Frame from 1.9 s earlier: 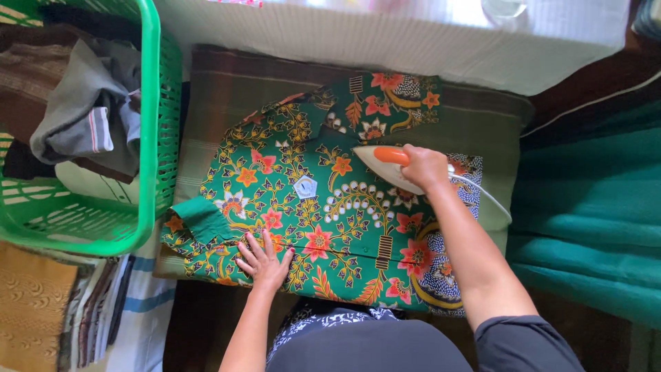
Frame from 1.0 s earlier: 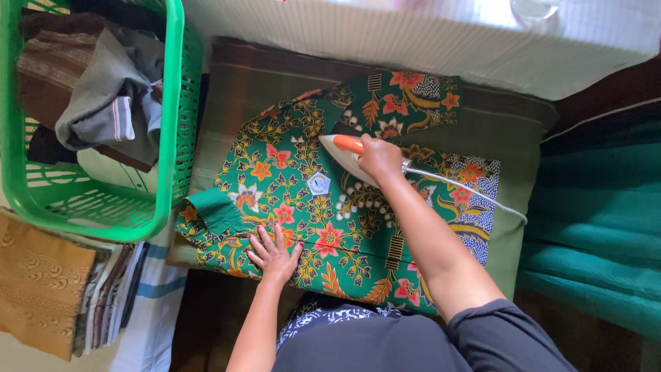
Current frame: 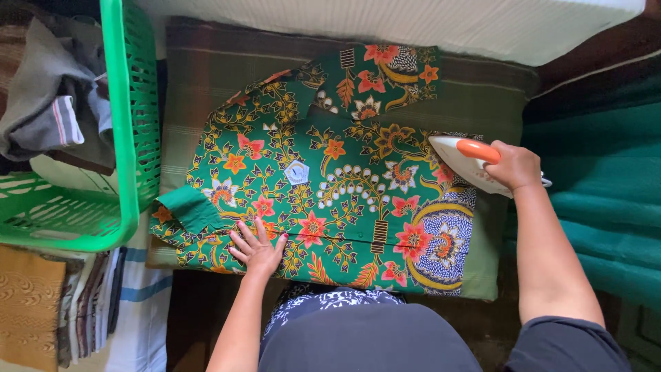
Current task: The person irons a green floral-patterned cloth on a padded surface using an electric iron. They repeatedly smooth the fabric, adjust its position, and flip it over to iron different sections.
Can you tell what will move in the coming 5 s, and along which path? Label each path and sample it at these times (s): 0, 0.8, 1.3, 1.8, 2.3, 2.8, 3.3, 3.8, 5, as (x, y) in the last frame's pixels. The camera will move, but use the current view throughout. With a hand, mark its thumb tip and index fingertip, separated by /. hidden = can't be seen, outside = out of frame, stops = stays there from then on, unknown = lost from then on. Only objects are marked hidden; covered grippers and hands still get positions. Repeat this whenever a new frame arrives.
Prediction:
white and orange electric iron: (478, 163) (308, 151) (423, 171) (406, 187) (335, 192) (455, 223) (410, 230) (445, 215) (498, 90)
left hand: (282, 234)/(256, 219) (281, 233)/(257, 219) (282, 234)/(257, 219) (282, 235)/(257, 219) (280, 237)/(256, 218) (292, 262)/(280, 239) (319, 264)/(310, 240) (324, 258)/(311, 236) (276, 258)/(275, 252)
right hand: (492, 167)/(492, 154) (310, 152)/(308, 142) (432, 177)/(435, 165) (416, 193)/(417, 179) (342, 197)/(339, 189) (469, 234)/(468, 221) (423, 238)/(426, 231) (459, 227)/(468, 222) (501, 79)/(513, 58)

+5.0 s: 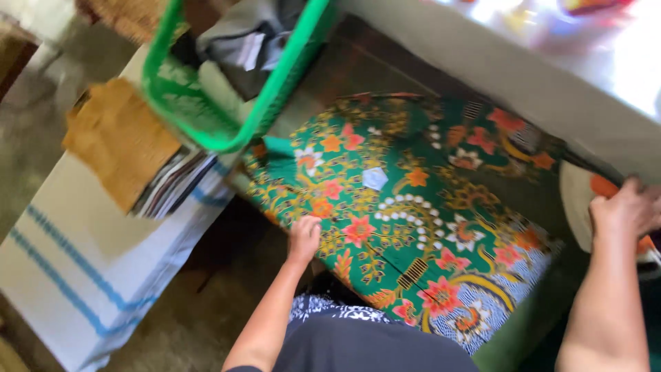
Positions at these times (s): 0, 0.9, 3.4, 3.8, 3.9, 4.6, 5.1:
white and orange electric iron: (597, 207) (579, 213) stops
green floral batik shirt: (398, 212) (384, 194) outside (557, 250) (507, 240) (385, 187) (389, 190)
left hand: (317, 227)/(319, 221) (252, 218)/(247, 214) unknown
right hand: (606, 198)/(629, 185) (337, 115)/(335, 104) outside outside (402, 368)/(416, 351) (254, 198)/(251, 186) (289, 215)/(288, 206)

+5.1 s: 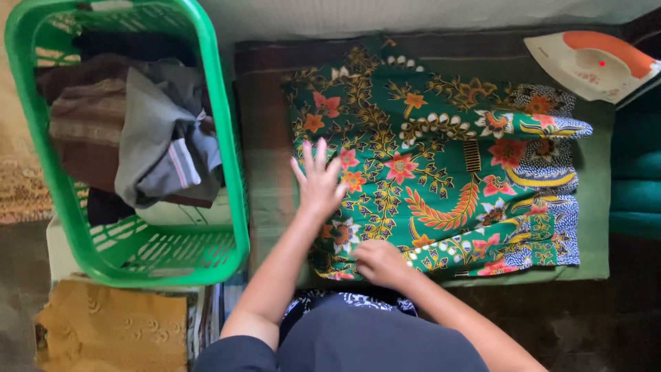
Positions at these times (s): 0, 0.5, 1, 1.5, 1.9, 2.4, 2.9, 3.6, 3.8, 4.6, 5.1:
white and orange electric iron: (594, 64) (594, 64) (594, 64) (594, 64) (594, 64) (594, 64) (594, 64) (594, 64) (594, 64) (594, 64) (646, 78)
green floral batik shirt: (418, 170) (418, 176) (412, 167) (409, 173) (423, 187) (404, 177) (405, 175) (419, 176) stops
left hand: (341, 179)/(337, 160) (303, 223)/(306, 198) (345, 270)/(324, 276) (343, 276)/(336, 280) (332, 284)/(329, 282) (326, 288)/(320, 286) (326, 288)/(320, 292) (360, 250)/(343, 236) (323, 254)/(301, 249) (379, 229)/(352, 214) (386, 224)/(358, 209)
right hand: (359, 266)/(352, 259) (469, 260)/(455, 246) (512, 220)/(510, 209) (535, 222)/(540, 217) (544, 348)/(535, 332) (565, 244)/(582, 237) (558, 251)/(567, 248) (439, 237)/(441, 217) (559, 206)/(579, 192) (625, 74)/(647, 39) outside

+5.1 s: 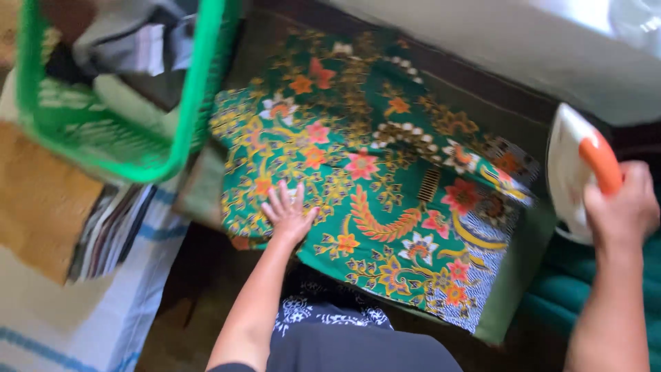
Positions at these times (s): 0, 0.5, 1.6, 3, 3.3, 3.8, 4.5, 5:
white and orange electric iron: (584, 176) (354, 232) (263, 186) (257, 146) (258, 146) (255, 147) (310, 160) (373, 196)
green floral batik shirt: (367, 181) (367, 181) (359, 168) (369, 172) (374, 176) (376, 177) (368, 175) (368, 175)
left hand: (316, 209)/(298, 185) (237, 222)/(223, 218) (240, 232)/(244, 231) (240, 148)/(242, 151) (247, 151)/(247, 152) (251, 154)/(249, 153) (245, 162)/(236, 153) (307, 210)/(303, 185)
right hand: (596, 184)/(615, 177) (357, 246)/(362, 226) (261, 190)/(256, 178) (244, 132)/(260, 129) (237, 138)/(257, 131) (234, 141)/(254, 135) (301, 160)/(317, 155) (372, 199)/(385, 194)

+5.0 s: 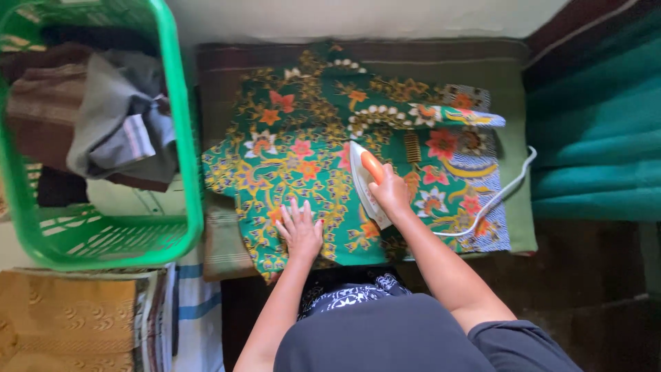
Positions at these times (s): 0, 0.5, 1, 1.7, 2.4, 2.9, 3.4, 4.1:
white and orange electric iron: (372, 183) (443, 180) (507, 183) (390, 200) (289, 228) (394, 208) (514, 214) (358, 224)
left hand: (320, 223)/(306, 203) (335, 234)/(319, 216) (301, 249)/(282, 240) (261, 264)/(261, 263) (274, 267)/(274, 264) (271, 267)/(267, 265) (260, 263)/(256, 263) (312, 270)/(308, 270)
right hand: (373, 185)/(381, 175) (446, 180)/(452, 172) (509, 183)/(518, 174) (394, 207)/(390, 190) (289, 237)/(288, 224) (400, 213)/(402, 201) (522, 219)/(524, 205) (363, 235)/(360, 220)

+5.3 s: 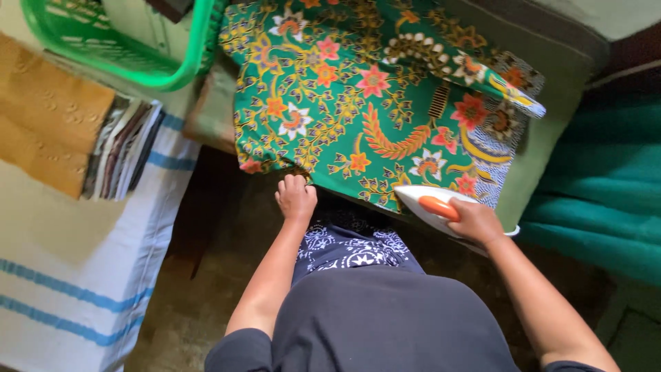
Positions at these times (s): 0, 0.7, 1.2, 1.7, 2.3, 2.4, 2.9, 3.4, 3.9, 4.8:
white and orange electric iron: (444, 213) (336, 172) (339, 178) (342, 171) (478, 218) (490, 219) (398, 181) (296, 150) (267, 139) (259, 110)
green floral batik shirt: (377, 98) (381, 103) (378, 99) (385, 103) (384, 101) (384, 100) (380, 103) (375, 97) (364, 91) (365, 88)
left hand: (307, 190)/(303, 188) (309, 193)/(305, 191) (310, 194)/(306, 192) (311, 197)/(307, 194) (306, 196)/(303, 197) (305, 196)/(303, 196) (253, 168)/(238, 165) (251, 158)/(252, 160) (246, 166)/(253, 164) (243, 155)/(248, 158)
right hand: (451, 225)/(454, 211) (333, 184)/(340, 174) (335, 188)/(343, 179) (340, 183)/(344, 172) (486, 234)/(488, 218) (497, 236)/(500, 221) (404, 193)/(409, 179) (301, 157)/(299, 142) (273, 148)/(268, 134) (264, 122)/(264, 103)

